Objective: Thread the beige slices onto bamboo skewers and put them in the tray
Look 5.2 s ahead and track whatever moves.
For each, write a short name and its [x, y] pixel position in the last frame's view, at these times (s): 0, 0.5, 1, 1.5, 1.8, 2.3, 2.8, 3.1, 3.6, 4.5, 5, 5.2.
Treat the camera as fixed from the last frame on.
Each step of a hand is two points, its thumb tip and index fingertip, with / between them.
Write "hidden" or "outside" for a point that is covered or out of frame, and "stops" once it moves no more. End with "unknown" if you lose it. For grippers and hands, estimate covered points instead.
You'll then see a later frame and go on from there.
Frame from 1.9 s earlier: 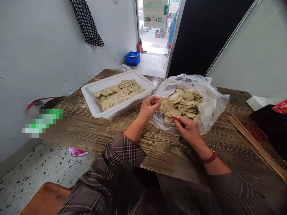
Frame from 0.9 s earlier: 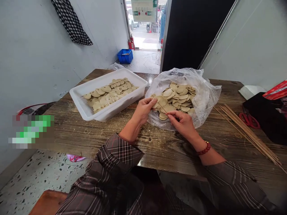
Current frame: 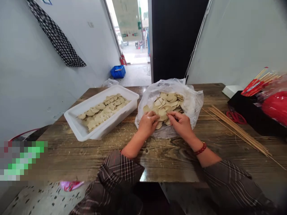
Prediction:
bamboo skewer: [164, 112] [161, 109] [153, 119] [152, 117] [153, 115] [152, 118] stops
beige slice: [162, 112] [161, 112] [152, 114] stops
beige slice: [154, 113] [149, 111] [141, 108] [140, 107] [139, 107] [140, 108] [141, 108] [139, 108] [142, 108] [143, 109] stops
left hand: [159, 121]/[161, 118] [148, 110]/[149, 112] [139, 108]/[137, 108] [138, 108]/[136, 107] [137, 108]/[135, 107] [138, 108]/[136, 108] [139, 108]/[137, 108] [138, 108]/[136, 108] [139, 108]/[137, 108] [142, 109]/[140, 110] stops
right hand: [168, 116]/[166, 116] [167, 117]/[165, 117] [162, 127]/[159, 127] stops

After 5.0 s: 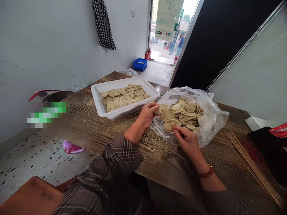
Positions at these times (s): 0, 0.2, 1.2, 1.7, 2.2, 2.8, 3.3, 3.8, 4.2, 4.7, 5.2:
bamboo skewer: [167, 118] [167, 119] [168, 119] [168, 119] [168, 120] [168, 119] [169, 119] [171, 119] [183, 113] stops
beige slice: [168, 115] [168, 116] [168, 116] [168, 116] [169, 115] [169, 121] [170, 119] [173, 120] [184, 116] [182, 116] [182, 117]
beige slice: [162, 108] [162, 109] [162, 109] [163, 110] [164, 110] [167, 110] [168, 111] [171, 114] [182, 108] [180, 109] [180, 110]
left hand: [161, 106]/[157, 107] [160, 107]/[157, 107] [161, 107]/[157, 107] [162, 109]/[160, 107] [165, 113]/[162, 112] [168, 111]/[168, 110] [170, 113]/[169, 112] [173, 116]/[172, 116] [165, 111]/[166, 111] [168, 117]/[167, 118] [166, 116]/[167, 117]
right hand: [175, 131]/[171, 130] [175, 132]/[171, 130] [175, 131]/[172, 129] [175, 131]/[172, 129] [175, 130]/[171, 129] [174, 129]/[171, 129] [175, 129]/[171, 129] [175, 129]/[172, 129] [188, 123]/[184, 121] [186, 123]/[182, 122] [185, 123]/[181, 122]

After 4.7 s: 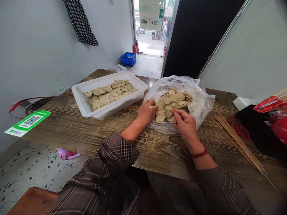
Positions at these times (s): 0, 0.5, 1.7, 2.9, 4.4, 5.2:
bamboo skewer: [170, 103] [169, 104] [162, 103] [157, 112] [157, 111] [159, 111]
beige slice: [170, 106] [170, 107] [165, 109] [160, 113] [160, 113] [162, 114]
beige slice: [168, 100] [167, 100] [161, 104] [156, 109] stops
beige slice: [153, 102] [152, 102] [147, 100] [144, 96] [147, 99] [150, 102]
left hand: [158, 110]/[158, 110] [156, 109]/[157, 109] [145, 100]/[144, 100] [142, 97]/[143, 95] [146, 99]/[146, 98] [151, 99]/[151, 100]
right hand: [174, 112]/[171, 112] [173, 113]/[170, 112] [169, 117]/[166, 116] [165, 122]/[162, 122] [165, 121]/[163, 121] [165, 120]/[162, 120]

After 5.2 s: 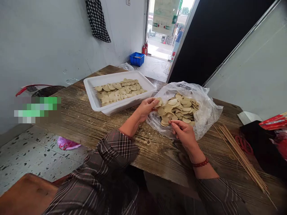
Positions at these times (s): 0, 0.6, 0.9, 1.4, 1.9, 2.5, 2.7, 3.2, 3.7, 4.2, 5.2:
bamboo skewer: [165, 113] [166, 112] [165, 113] [165, 114] [167, 113] [164, 113] [164, 113] [162, 112] [164, 111] [183, 105] [169, 111]
beige slice: [168, 116] [169, 115] [169, 116] [169, 116] [170, 114] [165, 116] [165, 116] [164, 115] [166, 116] [184, 109] [171, 115]
beige slice: [165, 110] [164, 109] [163, 110] [163, 110] [166, 108] [162, 110] [162, 109] [161, 109] [163, 110] [184, 102] [167, 109]
beige slice: [158, 103] [160, 101] [160, 102] [160, 103] [161, 102] [158, 103] [160, 102] [159, 102] [161, 104] [182, 95] [163, 103]
beige slice: hidden hidden hidden hidden hidden hidden hidden hidden hidden [160, 104] [154, 99]
left hand: [160, 100]/[159, 101] [163, 106]/[163, 100] [161, 102]/[163, 102] [162, 103]/[162, 104] [165, 109]/[164, 107] [155, 98]/[161, 100] [160, 102]/[164, 101] [162, 102]/[164, 101] [165, 104]/[167, 104] [167, 112]/[165, 112] [155, 100]/[153, 99]
right hand: [171, 123]/[167, 122] [171, 123]/[168, 122] [171, 123]/[167, 123] [171, 122]/[168, 124] [172, 121]/[169, 122] [170, 123]/[166, 124] [169, 123]/[165, 124] [169, 124]/[165, 124] [169, 123]/[166, 123] [185, 116]/[181, 115] [176, 122]/[172, 121]

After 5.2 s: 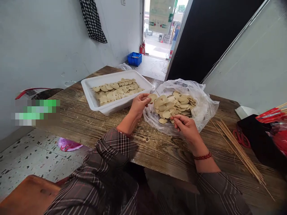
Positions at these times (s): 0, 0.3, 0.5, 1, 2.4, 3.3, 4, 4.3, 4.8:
bamboo skewer: [166, 109] [163, 111] [161, 111] stops
beige slice: [165, 107] [162, 110] stops
beige slice: [161, 102] [158, 105] stops

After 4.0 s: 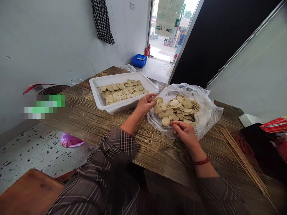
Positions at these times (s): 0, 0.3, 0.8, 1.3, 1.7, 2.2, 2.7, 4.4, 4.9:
bamboo skewer: [165, 113] [165, 113] [164, 113] [165, 114] [168, 111] [166, 112] [168, 111] [128, 87] hidden
beige slice: [169, 116] [169, 117] [168, 117] [169, 118] [170, 116] [168, 116] [170, 115] [133, 88] hidden
beige slice: [165, 112] [165, 113] [164, 113] [165, 113] [167, 110] [165, 110] [168, 110] [129, 88] hidden
beige slice: [160, 108] [161, 108] [161, 109] [161, 109] [165, 106] [163, 107] [165, 105] [124, 87] hidden
beige slice: [159, 100] [158, 101] [158, 103] [160, 105] [162, 102] [160, 102] [161, 102] [120, 87] hidden
left hand: [158, 102]/[157, 96] [157, 99]/[158, 99] [160, 101]/[159, 102] [161, 102]/[160, 104] [163, 105]/[164, 104] [160, 102]/[161, 102] [166, 110]/[165, 105] unknown
right hand: [173, 124]/[169, 124] [173, 124]/[169, 124] [173, 125]/[169, 124] [172, 125]/[169, 125] [174, 123]/[170, 123] [173, 124]/[169, 123] [175, 124]/[172, 123] [138, 87]/[136, 87] [225, 118]/[222, 115]

